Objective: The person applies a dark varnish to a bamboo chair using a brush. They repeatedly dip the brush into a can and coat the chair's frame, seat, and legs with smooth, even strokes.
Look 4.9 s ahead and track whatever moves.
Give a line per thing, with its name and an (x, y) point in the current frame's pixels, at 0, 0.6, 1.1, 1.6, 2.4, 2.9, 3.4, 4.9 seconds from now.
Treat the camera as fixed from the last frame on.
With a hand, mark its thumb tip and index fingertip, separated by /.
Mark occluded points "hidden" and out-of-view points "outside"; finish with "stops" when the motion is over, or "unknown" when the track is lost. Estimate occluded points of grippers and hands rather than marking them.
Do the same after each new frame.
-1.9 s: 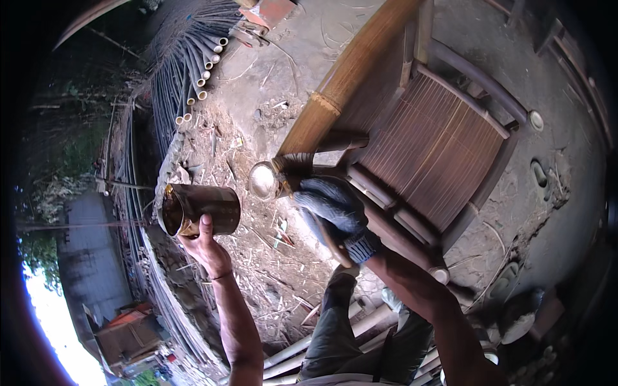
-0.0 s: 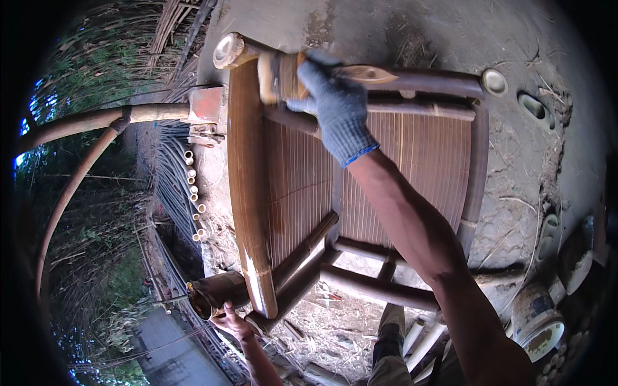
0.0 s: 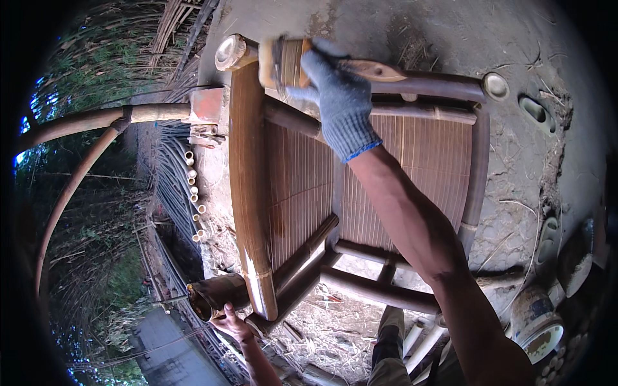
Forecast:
wooden-handled paintbrush: (317, 66) (330, 87) (369, 106) (335, 107) (304, 56) (314, 83) (303, 248) (325, 291)
metal varnish can: (218, 295) (216, 299) (215, 304) (215, 301) (220, 299) (219, 301) (214, 299) (205, 300)
left hand: (225, 302)/(216, 303) (219, 311)/(214, 309) (219, 318)/(213, 311) (221, 312)/(209, 310) (227, 306)/(222, 309) (226, 309)/(213, 310) (221, 307)/(214, 309) (210, 301)/(196, 295)
right hand: (300, 63)/(299, 56) (323, 92)/(326, 81) (367, 104)/(369, 99) (335, 100)/(339, 104) (319, 37)/(306, 40) (312, 83)/(314, 66) (306, 246)/(304, 230) (333, 289)/(322, 294)

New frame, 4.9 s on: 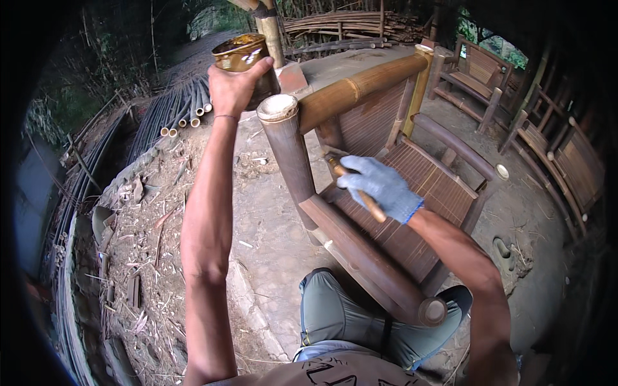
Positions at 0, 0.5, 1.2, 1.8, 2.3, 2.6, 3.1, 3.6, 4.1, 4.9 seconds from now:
wooden-handled paintbrush: (350, 180) (444, 206) (351, 282) (380, 258) (301, 173) (307, 224) (338, 127) (345, 188) (343, 185) (347, 149)
metal varnish can: (246, 69) (242, 225) (342, 292) (332, 278) (293, 272) (279, 280) (276, 280) (277, 279) (274, 281) (283, 277)
left hand: (269, 64)/(235, 65) (267, 262)/(226, 212) (354, 318)/(313, 271) (346, 306)/(300, 264) (317, 298)/(269, 263) (303, 301)/(258, 272) (300, 302)/(261, 270) (295, 297)/(263, 270) (299, 300)/(259, 276) (310, 295)/(263, 271)
right hand: (354, 189)/(346, 179) (457, 200)/(448, 184) (344, 290)/(346, 274) (392, 251)/(384, 239) (313, 187)/(290, 177) (313, 222)/(297, 216) (329, 130)/(336, 104) (349, 178)/(351, 172) (347, 192)/(334, 185) (347, 149)/(333, 137)

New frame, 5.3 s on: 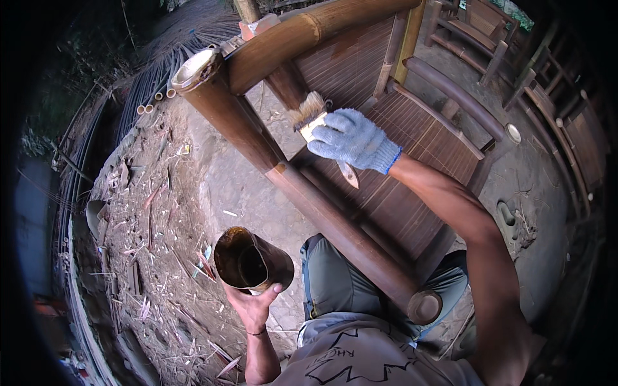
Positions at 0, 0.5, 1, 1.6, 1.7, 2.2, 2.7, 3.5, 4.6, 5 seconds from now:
wooden-handled paintbrush: (323, 133) (342, 152) (436, 39) (390, 85) (385, 98) (392, 81) (388, 99) (324, 161) (338, 152) (379, 101)
metal varnish can: (252, 262) (255, 252) (267, 193) (319, 177) (318, 179) (318, 173) (272, 195) (230, 245) (220, 250) (219, 244)
left hand: (279, 284)/(233, 259) (277, 275)/(231, 253) (283, 226)/(231, 197) (337, 203)/(291, 175) (337, 203)/(292, 175) (340, 195)/(283, 174) (290, 226)/(236, 198) (242, 273)/(205, 254) (228, 275)/(194, 257) (223, 269)/(194, 253)
right hand: (327, 148)/(313, 145) (348, 161)/(337, 158) (443, 42)/(437, 37) (394, 84)/(392, 82) (389, 91)/(388, 91) (389, 75)/(388, 80) (386, 93)/(383, 97) (318, 161)/(321, 153) (347, 159)/(338, 155) (381, 103)/(376, 98)

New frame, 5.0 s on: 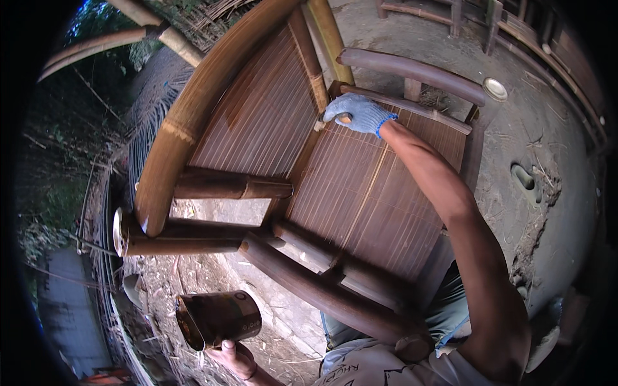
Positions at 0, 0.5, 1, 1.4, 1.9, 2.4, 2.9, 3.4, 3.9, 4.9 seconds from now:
wooden-handled paintbrush: (333, 118) (345, 98) (287, 103) (317, 141) (326, 134) (244, 299) (303, 266) (310, 205) (255, 129) (283, 126)
metal varnish can: (218, 318) (217, 315) (218, 317) (221, 316) (233, 302) (297, 277) (323, 270) (302, 261) (281, 244) (266, 264)
left hand: (223, 341)/(204, 327) (220, 336)/(196, 319) (223, 345)/(194, 325) (225, 346)/(194, 322) (254, 335)/(213, 302) (342, 311)/(255, 256) (360, 295)/(276, 258) (345, 284)/(270, 245) (324, 264)/(253, 243) (298, 288)/(244, 273)
right hand: (336, 120)/(328, 116) (343, 87)/(344, 94) (286, 110)/(284, 91) (314, 144)/(311, 136) (319, 127)/(321, 125) (228, 312)/(222, 267) (293, 292)/(308, 254) (308, 183)/(304, 168) (256, 127)/(250, 113) (278, 132)/(275, 120)

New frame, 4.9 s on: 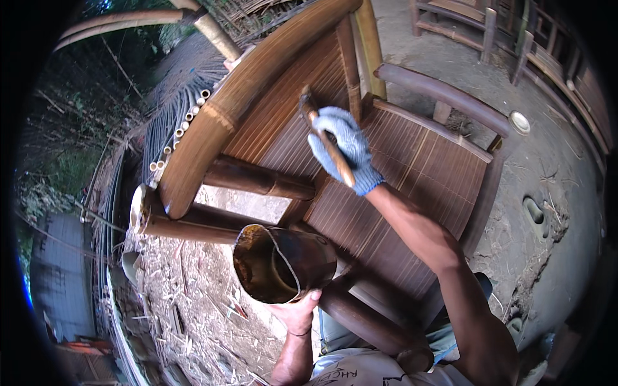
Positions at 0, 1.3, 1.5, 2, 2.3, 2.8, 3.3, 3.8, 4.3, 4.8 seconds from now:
wooden-handled paintbrush: (321, 130) (367, 94) (354, 98) (316, 187) (329, 171) (354, 109) (330, 184) (339, 160) (356, 135) (326, 177)
metal varnish can: (283, 263) (225, 305) (225, 306) (227, 307) (226, 306) (224, 307) (226, 307) (226, 308) (223, 309) (231, 308)
left hand: (314, 291)/(258, 269) (232, 325)/(208, 309) (231, 325)/(208, 310) (231, 327)/(207, 313) (227, 329)/(204, 314) (226, 326)/(209, 314) (227, 326)/(207, 314) (227, 327)/(206, 314) (224, 326)/(207, 313) (232, 331)/(208, 312)
right hand: (314, 136)/(314, 124) (364, 92)/(363, 82) (352, 102)/(355, 88) (312, 178)/(311, 180) (323, 179)/(321, 169) (352, 113)/(352, 100) (321, 178)/(325, 183) (335, 167)/(329, 161) (350, 129)/(352, 129) (318, 182)/(313, 177)

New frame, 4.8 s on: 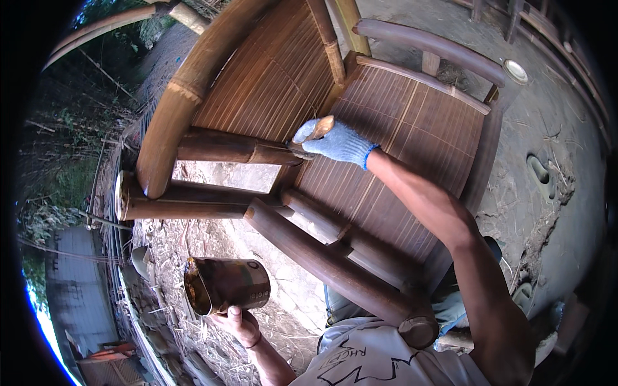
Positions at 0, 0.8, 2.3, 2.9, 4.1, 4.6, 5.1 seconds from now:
wooden-handled paintbrush: (309, 140) (287, 185) (199, 171) (274, 185) (305, 173) (250, 336) (253, 318)
metal varnish can: (227, 286) (220, 286) (181, 272) (123, 234) (180, 223) (245, 277) (267, 309)
left hand: (229, 309)/(206, 293) (232, 308)/(212, 287) (174, 294)/(166, 268) (119, 244)/(121, 226) (173, 242)/(167, 220) (255, 304)/(228, 255) (274, 329)/(251, 280)
right hand: (301, 146)/(296, 141) (293, 191)/(284, 181) (189, 166)/(192, 152) (271, 175)/(273, 185) (291, 180)/(299, 162) (242, 345)/(259, 328) (245, 316)/(256, 312)

